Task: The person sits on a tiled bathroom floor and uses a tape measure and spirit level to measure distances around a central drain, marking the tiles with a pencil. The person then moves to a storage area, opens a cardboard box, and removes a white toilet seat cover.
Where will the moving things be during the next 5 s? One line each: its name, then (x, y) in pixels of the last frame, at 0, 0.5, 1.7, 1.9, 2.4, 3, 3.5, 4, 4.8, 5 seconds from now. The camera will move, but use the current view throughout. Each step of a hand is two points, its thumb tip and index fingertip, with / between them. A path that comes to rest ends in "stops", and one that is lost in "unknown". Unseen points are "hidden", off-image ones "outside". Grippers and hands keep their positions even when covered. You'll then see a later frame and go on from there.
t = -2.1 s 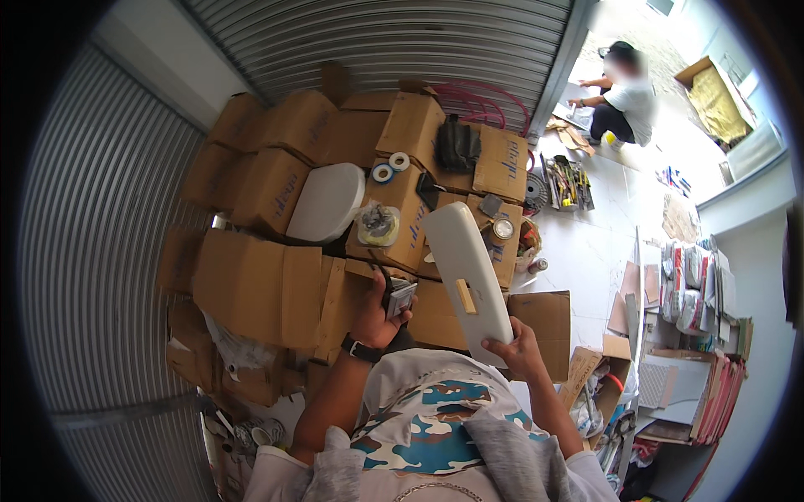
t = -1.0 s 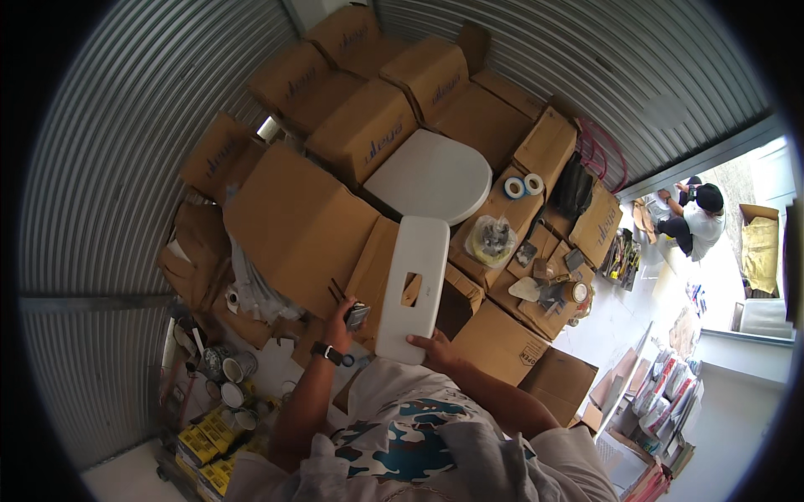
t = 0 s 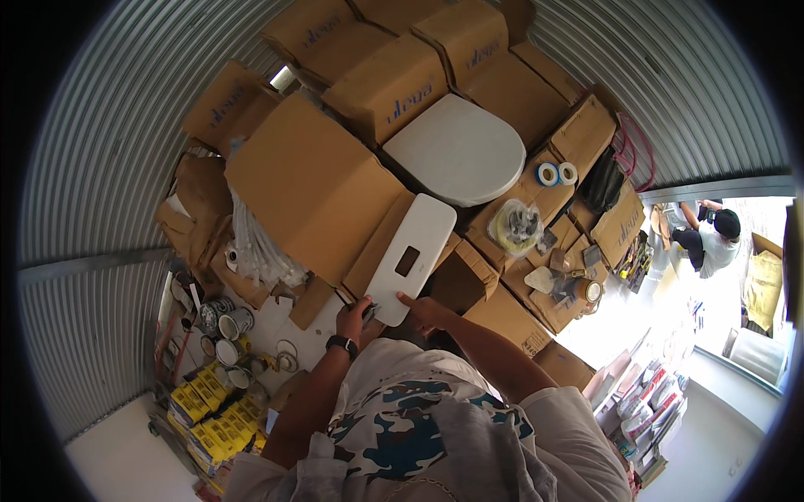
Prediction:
white toilet tank lid: (410, 259) (431, 263) stops
chrome flush button with black rods: (367, 312) (381, 296) (510, 345) (503, 341) (489, 325) (490, 321) (477, 312) (480, 331) (488, 340) (488, 343)
left hand: (367, 298)/(368, 303) (372, 279)/(381, 282) (492, 300)/(509, 297) (480, 289)/(501, 293) (475, 282)/(488, 293) (498, 337)/(498, 303) (490, 320)/(476, 259) (479, 355)/(493, 293) (482, 362)/(502, 303) (483, 360)/(500, 301)
right hand: (399, 294)/(409, 318) (413, 302)/(409, 292) (552, 376)/(552, 375) (544, 381)/(546, 381) (535, 339)/(536, 336) (511, 341)/(524, 324) (502, 346)/(504, 330) (500, 355)/(510, 331) (504, 366)/(514, 338) (507, 378)/(519, 343)

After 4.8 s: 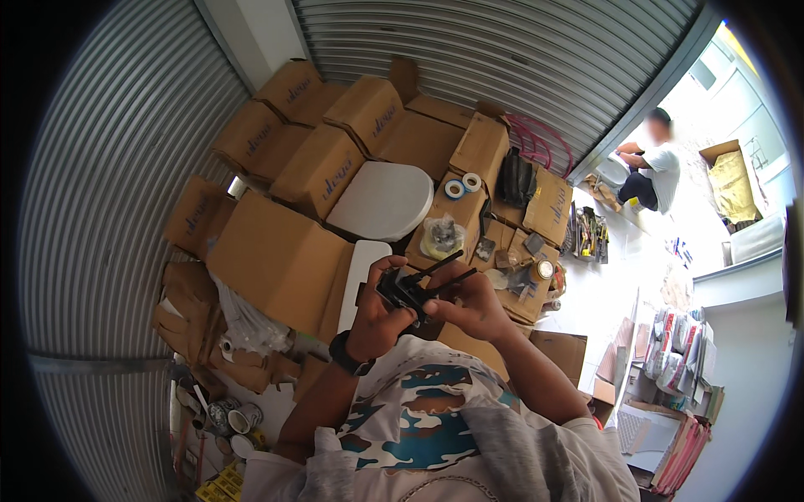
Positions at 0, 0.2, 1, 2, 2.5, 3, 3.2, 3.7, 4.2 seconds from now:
right hand: (427, 308)/(428, 287) (428, 312)/(430, 286) (419, 308)/(425, 280) (428, 300)/(424, 279) (426, 302)/(428, 277) (425, 300)/(429, 269) (425, 304)/(429, 277) stops

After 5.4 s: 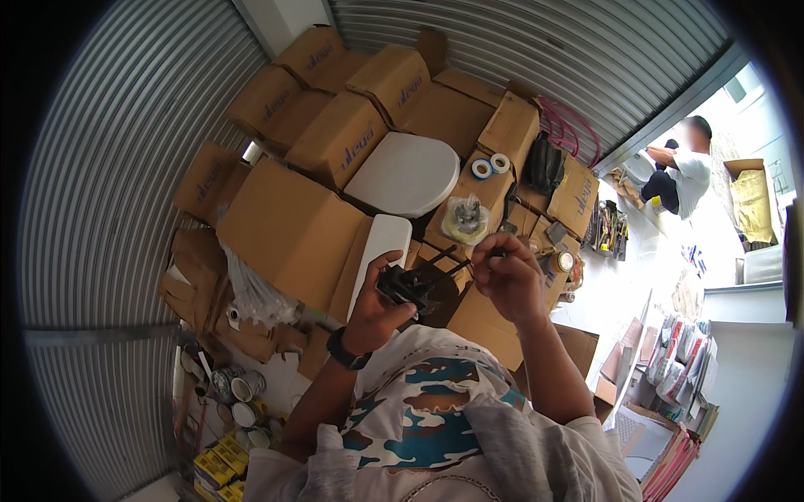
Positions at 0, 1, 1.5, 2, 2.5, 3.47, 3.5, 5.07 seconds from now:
chrome flush button with black rods: (404, 287) (415, 307) (424, 384) (417, 397) (404, 402) (394, 418) (393, 421) (340, 372)
black plastic retaining frame: hidden (424, 299) (421, 375) hidden hidden (396, 400) (395, 400) (440, 256)
left hand: (411, 307)/(399, 251) (417, 307)/(409, 292) (425, 388)/(413, 376) (417, 412)/(399, 392) (383, 428)/(384, 403) (404, 421)/(385, 404) (400, 424)/(381, 406) (318, 364)/(341, 356)
right hand: (497, 259)/(486, 249) (432, 309)/(441, 311) (429, 365)/(435, 368) (412, 381)/(426, 373) (395, 377)/(415, 379) (411, 407)/(410, 396) (411, 407)/(407, 396) (443, 266)/(454, 254)

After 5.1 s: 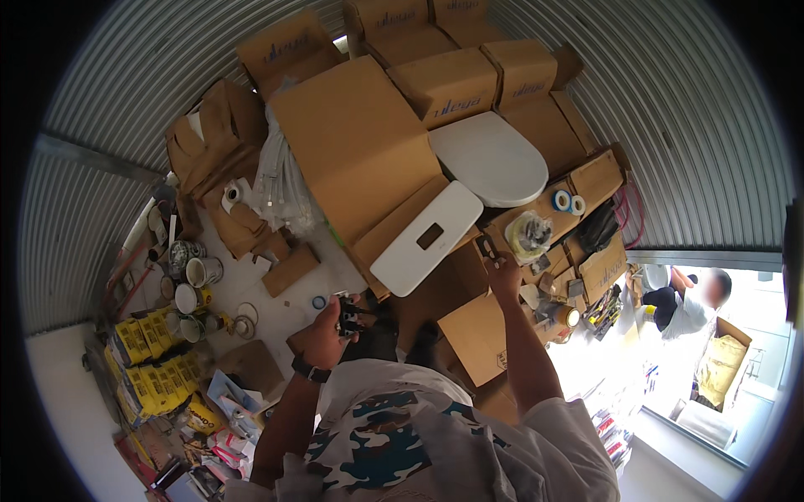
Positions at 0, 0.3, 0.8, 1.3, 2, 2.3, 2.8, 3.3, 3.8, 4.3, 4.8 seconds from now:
white toilet tank lid: (427, 238) (427, 238) (427, 238) (427, 238) (430, 233) (428, 232) (429, 232) (443, 254) (434, 263) (445, 258) (432, 248)
chrome flush button with black rods: (347, 318) (349, 291) (354, 284) (396, 217) (410, 218) (399, 228) (407, 232) (423, 253) (418, 266) (434, 263) (420, 248)
black plastic retaining frame: (487, 248) (408, 210) stops
left hand: (330, 299)/(354, 299) (355, 286)/(365, 287) (333, 261)/(369, 267) (408, 218)/(398, 214) (425, 223)/(408, 222) (410, 223)/(398, 227) (407, 222)/(400, 227) (429, 251)/(423, 249) (417, 272)/(418, 266) (432, 263)/(426, 253) (419, 247)/(407, 245)
right hand: (486, 259)/(499, 254) (418, 217)/(416, 199) (437, 219)/(432, 229) (458, 274)/(454, 277) (415, 251)/(417, 261) (412, 250)/(420, 263) (416, 246)/(417, 250) (429, 273)/(446, 279) (423, 283)/(439, 285) (442, 277)/(449, 279) (428, 267)/(440, 268)

